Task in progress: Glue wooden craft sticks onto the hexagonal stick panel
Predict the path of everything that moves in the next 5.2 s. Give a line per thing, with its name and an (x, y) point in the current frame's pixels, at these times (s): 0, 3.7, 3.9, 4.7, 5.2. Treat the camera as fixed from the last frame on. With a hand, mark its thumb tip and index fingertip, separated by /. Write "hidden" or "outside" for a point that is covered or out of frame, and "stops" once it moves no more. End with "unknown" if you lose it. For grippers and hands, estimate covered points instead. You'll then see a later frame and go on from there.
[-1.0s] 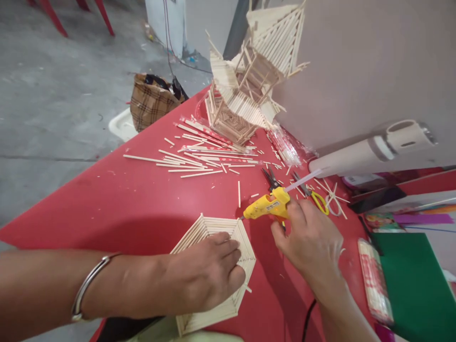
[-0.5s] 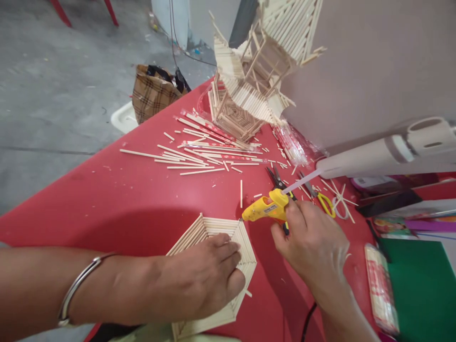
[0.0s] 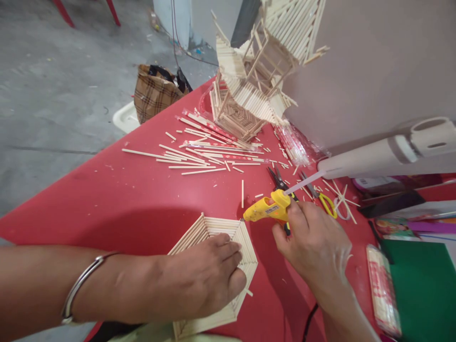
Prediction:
yellow hot glue gun: (271, 206) (252, 204) (245, 201) (235, 196) (237, 197)
right hand: (284, 217)/(288, 203) (271, 212)/(267, 203) (265, 210)/(260, 201) (255, 205)/(249, 197) (257, 206)/(252, 198)

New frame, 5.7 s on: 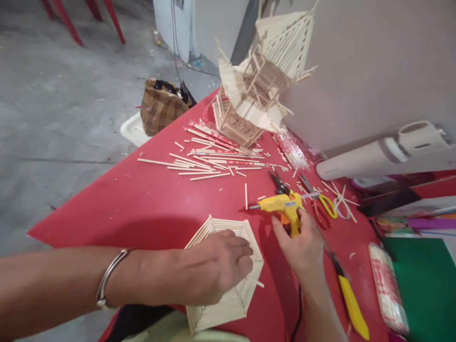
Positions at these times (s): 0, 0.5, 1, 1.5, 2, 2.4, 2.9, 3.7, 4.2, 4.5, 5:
yellow hot glue gun: (285, 206) (305, 243) stops
left hand: (244, 268)/(242, 270) (229, 215)/(229, 222) (227, 213)/(227, 219) (227, 211)/(226, 220) (228, 211)/(229, 220) (232, 214)/(232, 221) (231, 214)/(232, 221) (235, 214)/(234, 221) (230, 216)/(235, 222) stops
right hand: (274, 219)/(292, 208) (299, 253)/(320, 245) (258, 260)/(257, 248) stops

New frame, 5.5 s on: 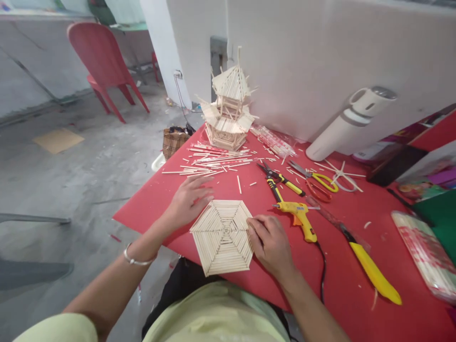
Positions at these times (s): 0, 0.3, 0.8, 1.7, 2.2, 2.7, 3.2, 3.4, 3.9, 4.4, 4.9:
hexagonal stick panel: (224, 233) (225, 232) (218, 233) (216, 232) (221, 235) (228, 233) (227, 234) (227, 233) (226, 231) (216, 239) (221, 229)
left hand: (211, 197)/(217, 194) (213, 219)/(209, 198) (212, 218)/(208, 203) (206, 213)/(207, 203) (201, 207)/(203, 204) (190, 208)/(195, 204) (185, 238)/(195, 225) (186, 237)/(197, 224) (186, 230)/(191, 223) (194, 259)/(191, 237) (191, 234)/(187, 216)
right hand: (252, 231)/(248, 220) (240, 220)/(234, 208) (227, 218)/(222, 204) (227, 218)/(223, 208) (228, 216)/(223, 200) (265, 237)/(264, 222) (262, 235)/(264, 225) (258, 234)/(261, 224) (257, 238)/(261, 223) (257, 250)/(261, 236) (259, 234)/(257, 221)

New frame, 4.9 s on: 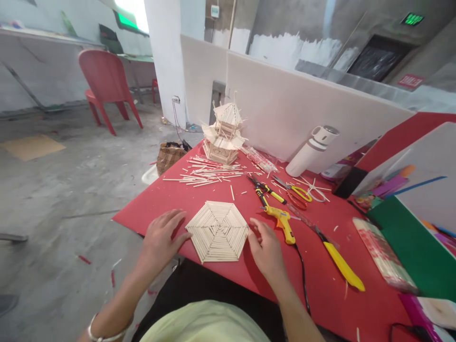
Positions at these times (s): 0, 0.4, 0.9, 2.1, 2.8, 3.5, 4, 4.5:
thin wooden craft stick: hidden hidden hidden (226, 176) (213, 196) stops
left hand: (191, 232)/(187, 217) (196, 237)/(194, 227) (197, 218)/(195, 214) (215, 177)/(217, 179) (204, 198)/(201, 201) (205, 199)/(200, 201) (204, 199)/(200, 202) (205, 195)/(201, 199)
right hand: (252, 231)/(249, 223) (249, 234)/(245, 226) (248, 233)/(242, 236) (236, 178)/(237, 180) (220, 197)/(221, 199) (220, 198)/(223, 202) (221, 199)/(223, 202) (219, 194)/(222, 197)

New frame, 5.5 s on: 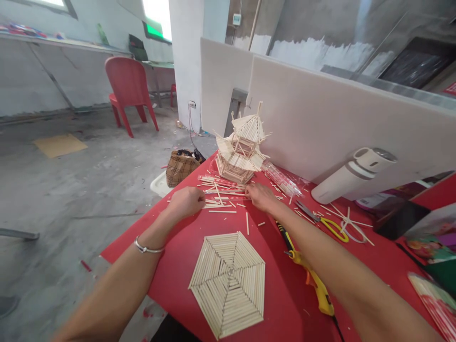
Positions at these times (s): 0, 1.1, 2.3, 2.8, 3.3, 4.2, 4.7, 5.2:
left hand: (199, 203)/(200, 207) (209, 225)/(208, 230) (211, 234)/(208, 238) stops
right hand: (246, 195)/(246, 195) (231, 225)/(232, 226) (232, 235)/(233, 236) (230, 235)/(232, 235) (229, 235)/(232, 235) (230, 234)/(233, 235) (224, 230)/(232, 234) (224, 231)/(233, 234)

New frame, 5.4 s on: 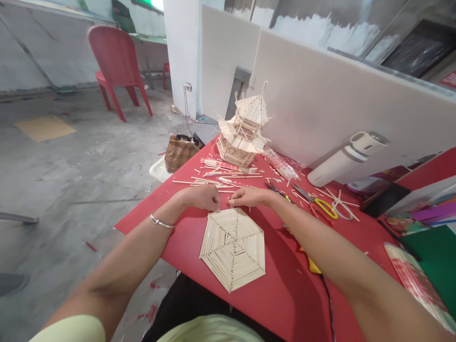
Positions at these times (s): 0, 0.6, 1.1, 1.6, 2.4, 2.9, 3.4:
left hand: (215, 211)/(210, 213) (215, 210)/(211, 213) (215, 210)/(210, 213) (214, 211)/(210, 213) (215, 210)/(210, 213) (215, 211)/(211, 213) (225, 204)/(220, 207)

